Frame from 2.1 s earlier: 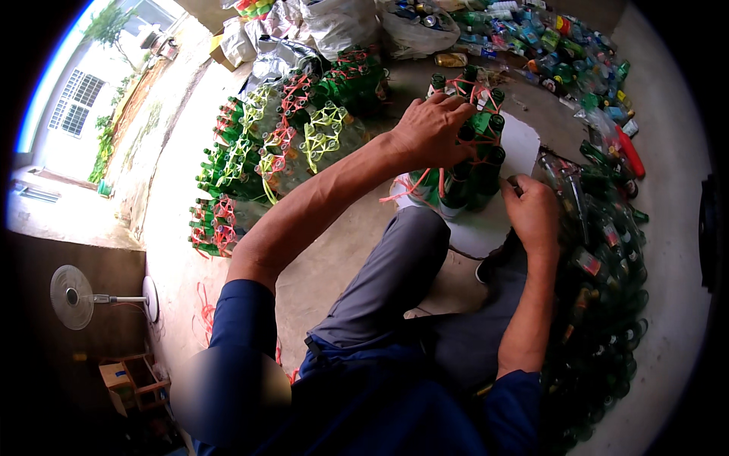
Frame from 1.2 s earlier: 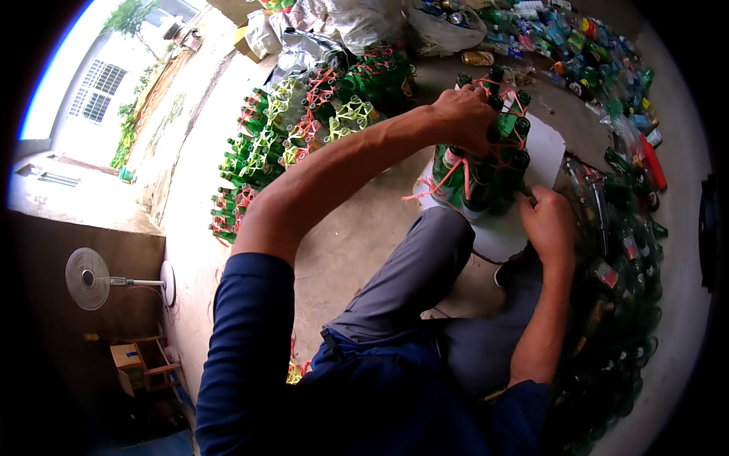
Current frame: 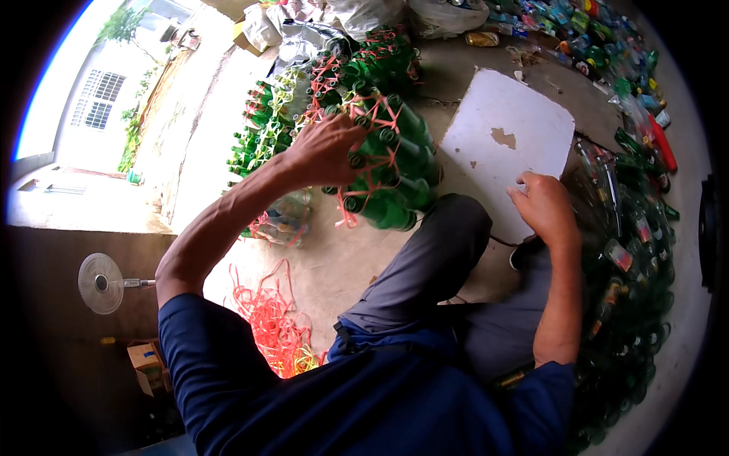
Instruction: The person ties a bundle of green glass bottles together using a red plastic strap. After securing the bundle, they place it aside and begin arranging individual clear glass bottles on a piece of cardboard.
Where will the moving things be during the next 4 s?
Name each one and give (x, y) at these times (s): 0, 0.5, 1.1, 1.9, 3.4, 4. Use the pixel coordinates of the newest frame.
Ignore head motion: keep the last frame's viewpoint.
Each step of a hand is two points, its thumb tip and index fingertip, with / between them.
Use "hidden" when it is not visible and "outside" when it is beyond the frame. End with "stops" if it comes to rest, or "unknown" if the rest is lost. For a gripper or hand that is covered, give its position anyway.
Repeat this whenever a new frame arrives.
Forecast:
bundle of green glass bottles tied with red strap: (382, 160) (344, 223) (331, 223) (325, 221) (325, 221) (317, 217)
left hand: (351, 170)/(355, 146) (324, 229)/(318, 213) (307, 235)/(307, 216) (351, 309)/(343, 304) (339, 252)/(346, 250) (349, 246)/(352, 244)
right hand: (512, 191)/(522, 181) (509, 199)/(520, 195) (497, 211)/(506, 204) (481, 204)/(489, 195) unknown

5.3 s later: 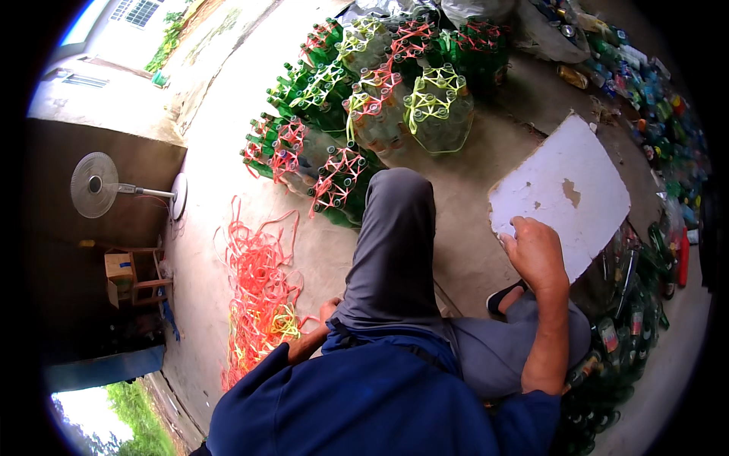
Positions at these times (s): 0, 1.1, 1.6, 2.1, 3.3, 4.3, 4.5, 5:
bundle of green glass bottles tied with red strap: (343, 185) (343, 185) (343, 185) (343, 185) (336, 169) (342, 177) stops
left hand: (348, 303)/(342, 305) (356, 297)/(353, 298) (348, 294)/(348, 295) (357, 295)/(357, 296) (342, 198)/(333, 193) (373, 270)/(370, 266) (372, 267)/(369, 263) (379, 253)/(375, 249)
right hand: (507, 237)/(517, 234) (508, 240)/(518, 237) (502, 241)/(513, 238) (509, 245)/(521, 243) (502, 252)/(513, 248) (495, 255)/(505, 252) (497, 255)/(508, 252) (502, 251)/(513, 249)

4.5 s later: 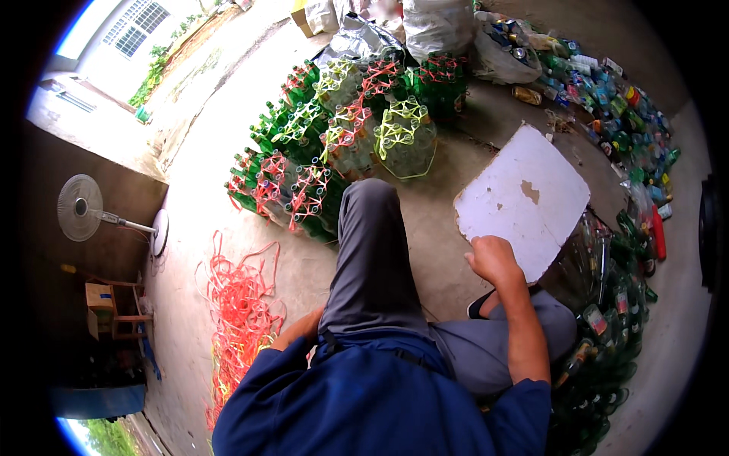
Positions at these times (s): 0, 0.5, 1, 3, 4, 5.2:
left hand: (352, 291)/(348, 288) (358, 277)/(353, 274) (364, 286)/(358, 283) (386, 263)/(381, 262) (374, 265)/(371, 267) (371, 259)/(369, 264)
right hand: (468, 257)/(478, 253) (472, 251)/(482, 248) (477, 255)/(487, 253) (474, 258)/(483, 256) (463, 248)/(464, 249) (492, 234)/(493, 233)

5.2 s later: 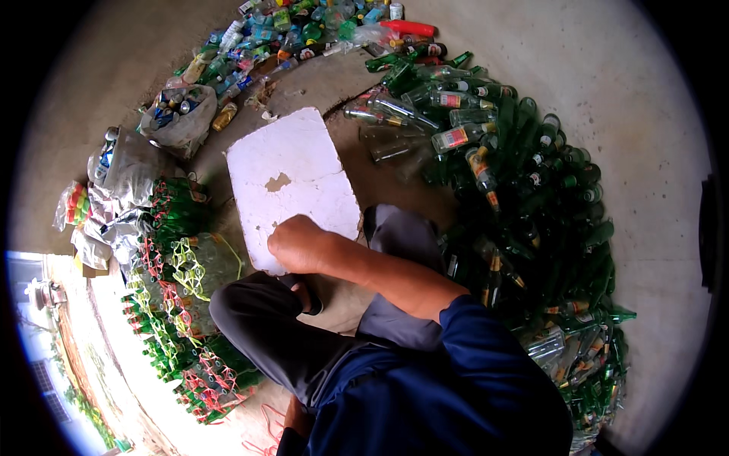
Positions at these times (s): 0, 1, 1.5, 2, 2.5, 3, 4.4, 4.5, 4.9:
white cardboard board: (292, 188) (292, 188) (292, 188) (292, 188) (292, 188) (292, 188) (301, 191) (305, 192) (309, 192)
left hand: (299, 341)/(304, 343) (297, 349)/(303, 350) (295, 350)/(301, 352) (291, 349)/(297, 351) (202, 330)/(206, 324) (240, 219)/(221, 213) (277, 227)/(287, 231) (285, 229)/(297, 234) (290, 229)/(289, 235)
right hand: (284, 257)/(286, 253) (423, 337)/(428, 340) (421, 339)/(424, 343) (419, 338)/(423, 342) (416, 329)/(419, 332) (423, 306)/(426, 310) (367, 181)/(358, 192) (372, 182)/(365, 192) (378, 193)/(375, 193)

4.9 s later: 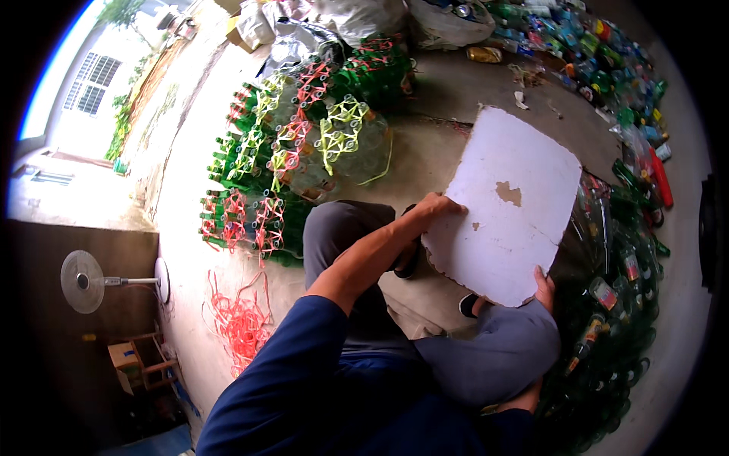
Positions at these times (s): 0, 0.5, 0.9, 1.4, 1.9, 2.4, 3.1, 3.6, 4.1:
left hand: (463, 210)/(451, 207) (496, 248)/(497, 202) (492, 251)/(494, 198) (496, 251)/(499, 201) (505, 242)/(498, 193) stops
right hand: (538, 267)/(533, 260) (541, 265)/(528, 264) (536, 261)/(530, 263) (538, 269)/(532, 267) (529, 265)/(519, 265) (541, 267)/(523, 277) (591, 297)/(584, 298) (600, 292)/(592, 297) (604, 292)/(598, 296)

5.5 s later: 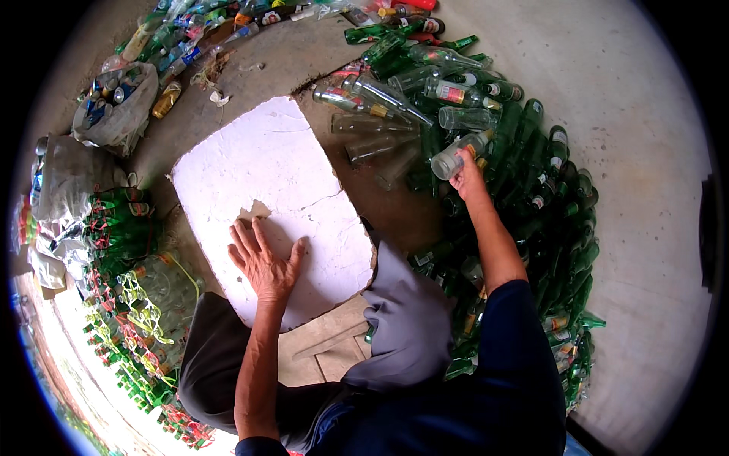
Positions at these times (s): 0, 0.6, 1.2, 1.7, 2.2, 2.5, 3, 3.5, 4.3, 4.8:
clear glass bottle with gold neck and red label: (459, 156) (440, 172) (387, 134) (241, 233) (258, 231) (251, 235) (246, 241) stops
right hand: (459, 149)/(457, 154) (438, 171)/(434, 175) (357, 180)/(363, 149) (276, 239)/(264, 204) (279, 248)/(273, 209) (286, 244)/(269, 211) (429, 127)/(433, 110) (448, 129)/(446, 111) (454, 147)/(456, 129) (480, 152)/(487, 129)

